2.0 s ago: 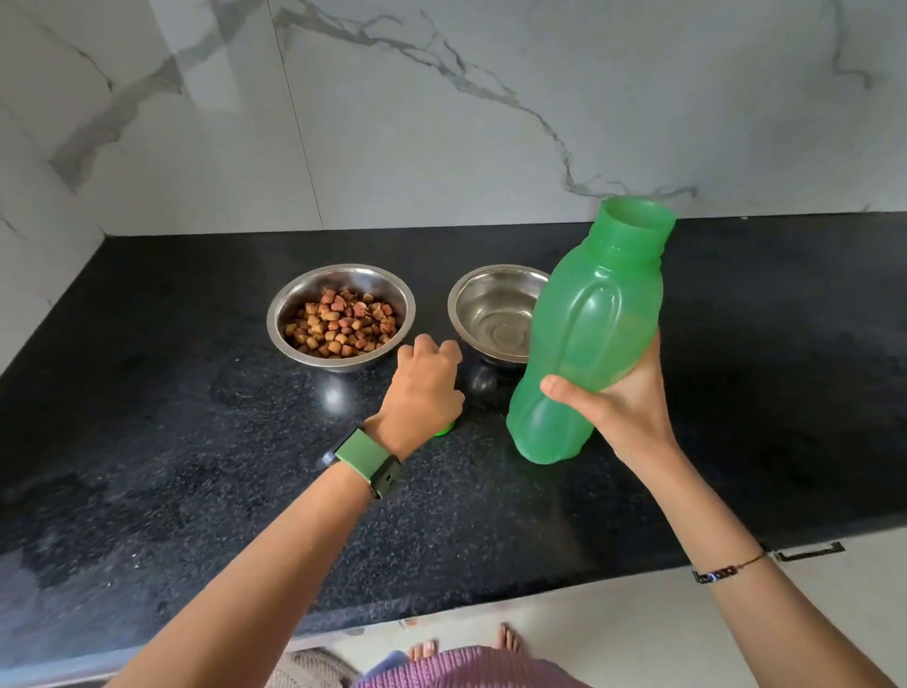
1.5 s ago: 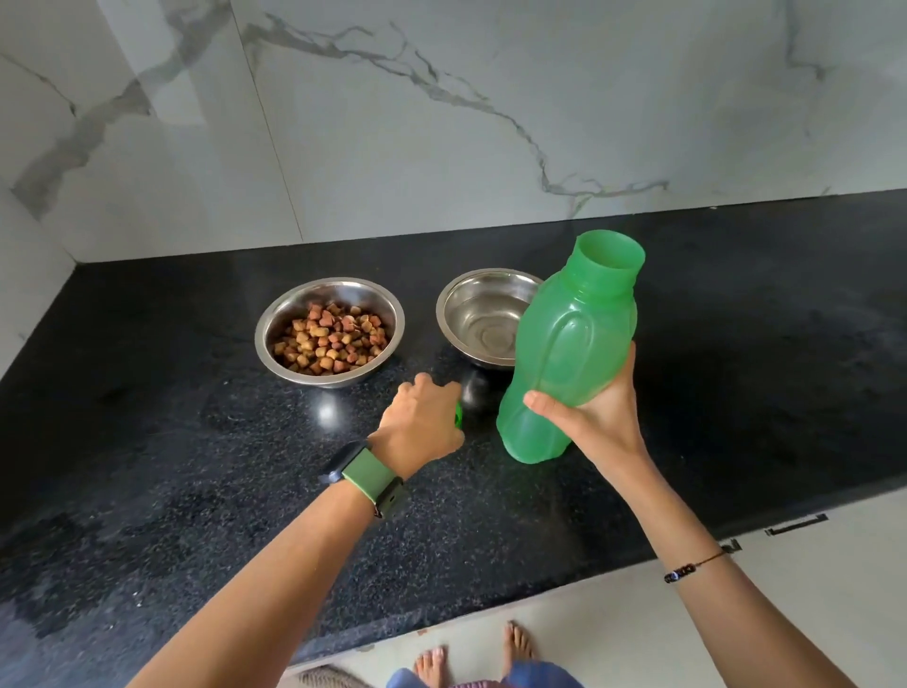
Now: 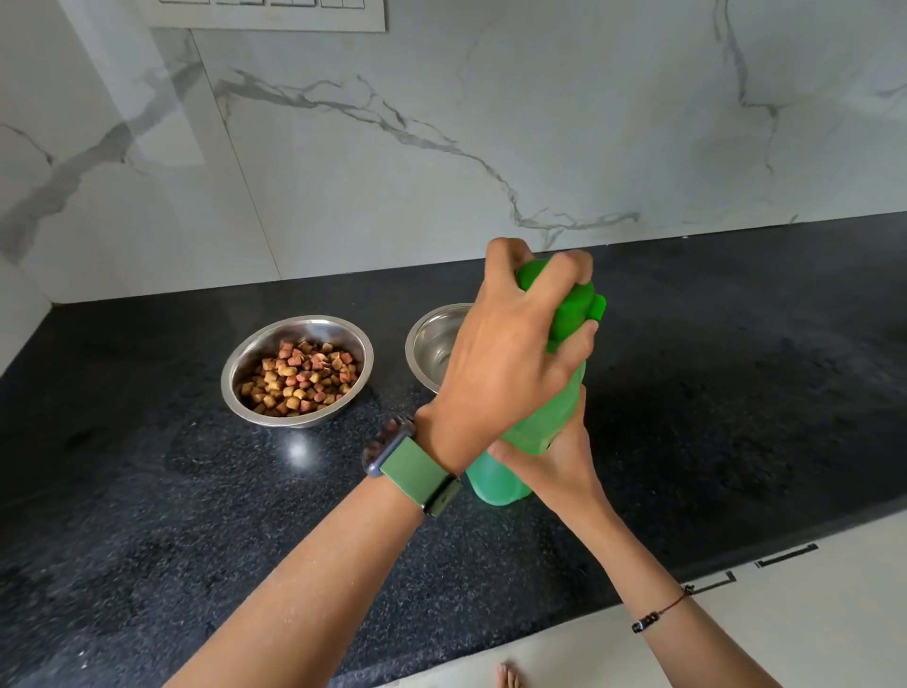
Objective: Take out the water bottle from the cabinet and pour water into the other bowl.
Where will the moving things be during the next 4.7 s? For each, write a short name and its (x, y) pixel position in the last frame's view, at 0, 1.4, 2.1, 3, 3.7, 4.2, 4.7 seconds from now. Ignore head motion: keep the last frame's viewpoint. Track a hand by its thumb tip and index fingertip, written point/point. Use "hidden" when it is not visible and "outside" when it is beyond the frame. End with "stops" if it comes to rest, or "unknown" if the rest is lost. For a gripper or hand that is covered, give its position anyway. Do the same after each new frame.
green plastic water bottle: (546, 411) (552, 396) (550, 399) (551, 401) (526, 402) hidden hidden
green bottle cap: (563, 298) (564, 301) (547, 307) (545, 306) (549, 312) hidden hidden
left hand: (593, 325)/(579, 268) (554, 316)/(556, 266) (602, 345)/(542, 271) (569, 339)/(529, 284) (555, 377)/(507, 297) unknown
right hand: (484, 441)/(544, 365) (492, 440)/(542, 374) (481, 435)/(530, 368) (479, 436)/(529, 371) (489, 448)/(530, 380) unknown

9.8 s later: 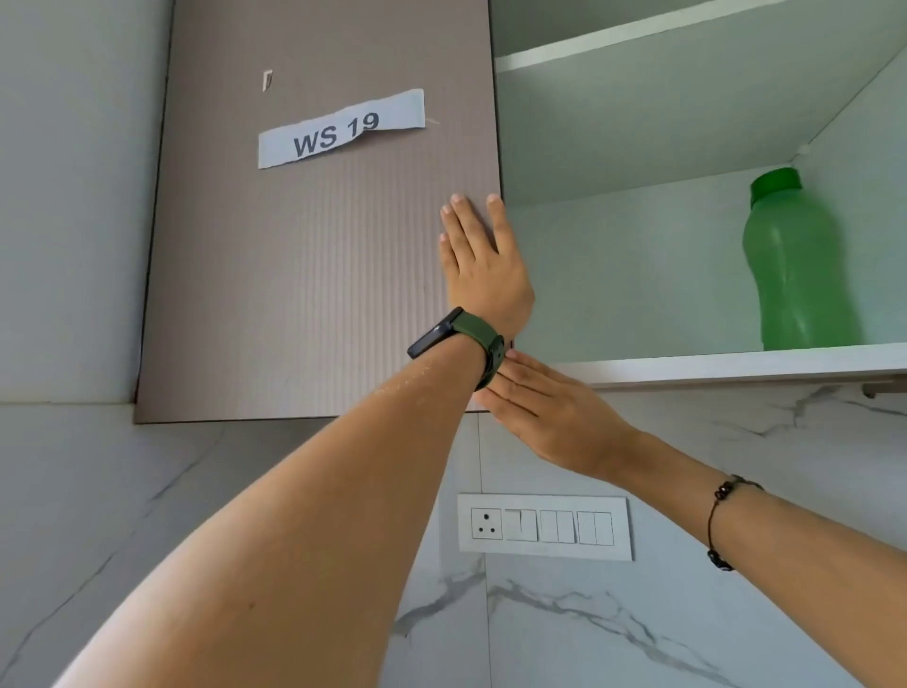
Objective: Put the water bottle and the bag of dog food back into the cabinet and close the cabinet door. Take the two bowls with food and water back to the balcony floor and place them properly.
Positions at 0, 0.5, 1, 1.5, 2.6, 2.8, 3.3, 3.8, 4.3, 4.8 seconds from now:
brown cabinet door labeled WS 19: (326, 206) (317, 225) (317, 225) (317, 225) (317, 225) (317, 225) (317, 225) (317, 225) hidden hidden
brown cabinet door with instruction sheet: outside outside outside outside (790, 64) (761, 105) (764, 161) (786, 271) hidden hidden
left hand: (493, 266)/(484, 193) (629, 178)/(584, 173) unknown
right hand: (503, 393)/(477, 375) (659, 352)/(619, 323) unknown

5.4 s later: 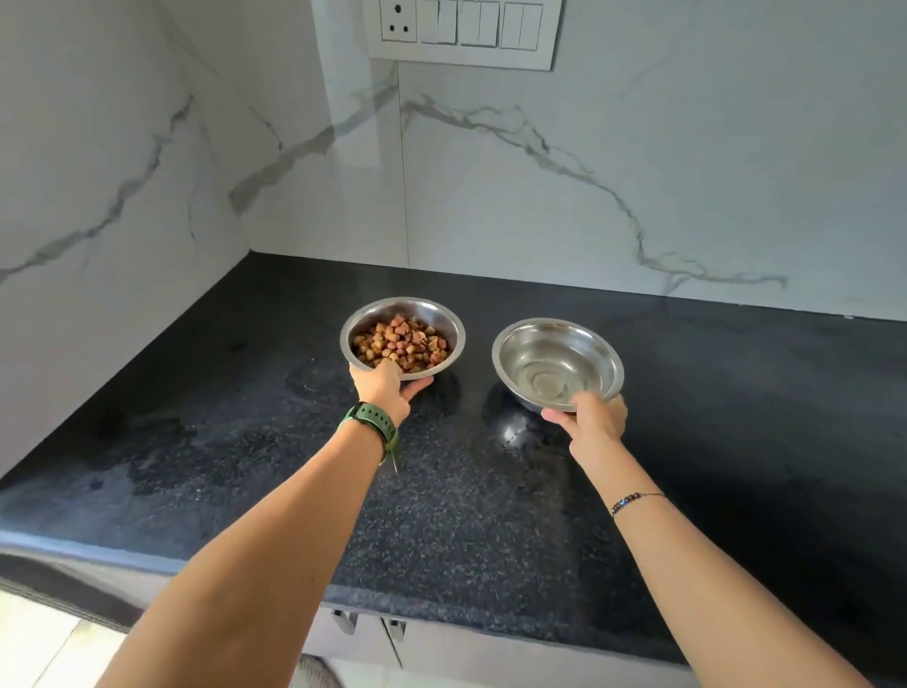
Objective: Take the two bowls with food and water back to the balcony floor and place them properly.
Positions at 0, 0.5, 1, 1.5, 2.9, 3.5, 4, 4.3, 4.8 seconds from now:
steel bowl of dog food: (402, 339) (291, 376) outside outside outside outside outside outside outside
steel bowl of water: (557, 366) (516, 362) (291, 450) outside outside outside outside outside outside
left hand: (402, 371)/(373, 348) (276, 421)/(237, 397) outside unknown
right hand: (569, 406)/(591, 381) (532, 403)/(544, 370) (307, 518)/(307, 467) outside outside outside unknown

